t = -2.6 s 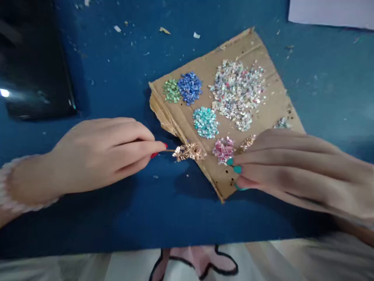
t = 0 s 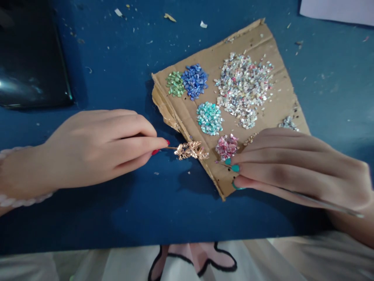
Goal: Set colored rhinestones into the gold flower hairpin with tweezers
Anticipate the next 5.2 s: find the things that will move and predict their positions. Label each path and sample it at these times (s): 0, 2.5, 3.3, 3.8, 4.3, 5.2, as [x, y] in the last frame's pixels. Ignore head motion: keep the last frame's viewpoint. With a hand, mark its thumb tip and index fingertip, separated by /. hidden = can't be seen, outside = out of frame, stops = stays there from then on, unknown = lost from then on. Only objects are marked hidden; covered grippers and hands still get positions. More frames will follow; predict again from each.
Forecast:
gold flower hairpin: [189, 151] [191, 157] [191, 158] [191, 158] [191, 134] [197, 126]
metal tweezers: [292, 193] hidden hidden hidden hidden [204, 166]
left hand: [151, 148]/[163, 141] [168, 147]/[152, 148] [168, 147]/[151, 150] [167, 147]/[152, 151] [150, 132]/[172, 134] [160, 128]/[174, 124]

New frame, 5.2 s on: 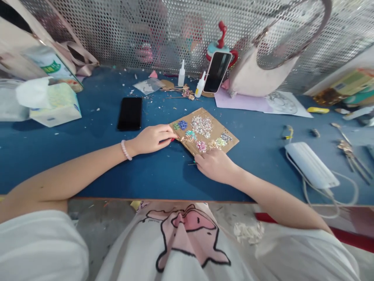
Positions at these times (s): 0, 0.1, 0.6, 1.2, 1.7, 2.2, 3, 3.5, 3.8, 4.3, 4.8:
gold flower hairpin: [187, 139] [187, 143] [187, 147] [186, 152] stops
metal tweezers: [193, 164] [196, 164] [198, 166] [199, 169] [203, 169] [201, 156] [203, 155] stops
left hand: [172, 139]/[177, 139] [172, 140]/[177, 142] [173, 142]/[177, 142] [173, 147]/[176, 147] [174, 150]/[178, 150] [176, 150]/[179, 151] [172, 151]/[178, 153] stops
right hand: [200, 159]/[202, 164] [202, 159]/[205, 164] [204, 158]/[208, 160] [203, 162]/[206, 164] [205, 163]/[211, 166] [208, 153]/[206, 154] [209, 151]/[208, 155] stops

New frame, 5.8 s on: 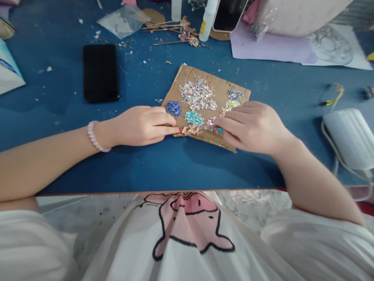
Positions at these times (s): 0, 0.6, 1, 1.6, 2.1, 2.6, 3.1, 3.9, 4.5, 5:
metal tweezers: [213, 128] [225, 115] [235, 109] [241, 107] [236, 109] [236, 110] [234, 114] [234, 115] [238, 112] [233, 116]
right hand: [221, 125]/[219, 128] [220, 114]/[219, 116] [225, 110]/[226, 113] [219, 114]/[225, 116] [217, 114]/[226, 118] [216, 118]/[226, 122] [215, 120]/[223, 123] [215, 119]/[221, 123] [218, 118]/[224, 122] [216, 122]/[225, 126]

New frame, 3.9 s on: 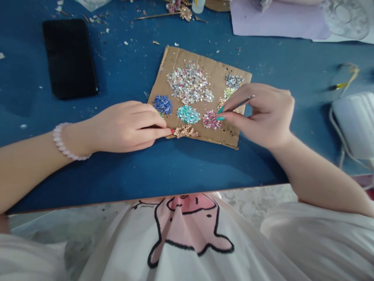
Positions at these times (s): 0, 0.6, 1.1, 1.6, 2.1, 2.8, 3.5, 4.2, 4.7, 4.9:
right hand: [214, 113]/[220, 117] [217, 111]/[224, 116] [215, 116]/[225, 120] [216, 116]/[228, 120] [218, 116]/[227, 122] [218, 115]/[228, 119] [220, 113]/[233, 120] [222, 113]/[235, 122] [220, 113]/[231, 119] [216, 117]/[229, 119]

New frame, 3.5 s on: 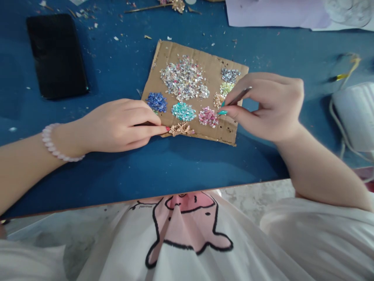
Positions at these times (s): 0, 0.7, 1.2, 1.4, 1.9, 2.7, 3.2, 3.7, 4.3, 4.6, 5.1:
metal tweezers: [235, 99] [232, 101] [232, 100] [235, 100] [230, 112] [231, 111] [233, 114] [237, 122] [239, 122] [237, 123] [237, 114]
right hand: [216, 108]/[229, 115] [217, 109]/[231, 117] [215, 108]/[228, 115] [212, 113]/[225, 115] [208, 128]/[215, 125] [207, 127]/[210, 125] [208, 126]/[215, 128] [211, 130]/[221, 131] [215, 131]/[223, 134] [214, 132]/[217, 133] [211, 127]/[213, 127]

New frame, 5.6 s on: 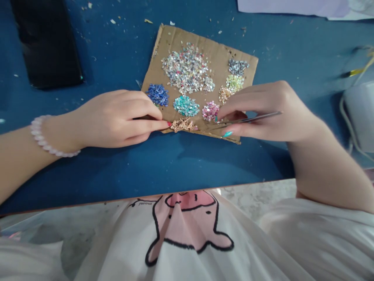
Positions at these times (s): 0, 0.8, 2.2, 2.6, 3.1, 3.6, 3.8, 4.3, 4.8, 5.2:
metal tweezers: [244, 120] [235, 126] [233, 124] [231, 126] [224, 125] [231, 126] [235, 127] [243, 128] [237, 126] [229, 128]
right hand: [218, 131]/[218, 126] [233, 124]/[233, 133] [224, 105]/[229, 128] [222, 106]/[225, 128] [222, 114]/[225, 132] [221, 106]/[228, 130] [225, 107]/[241, 132] [226, 110]/[251, 132] [228, 105]/[237, 129] [222, 113]/[233, 133]

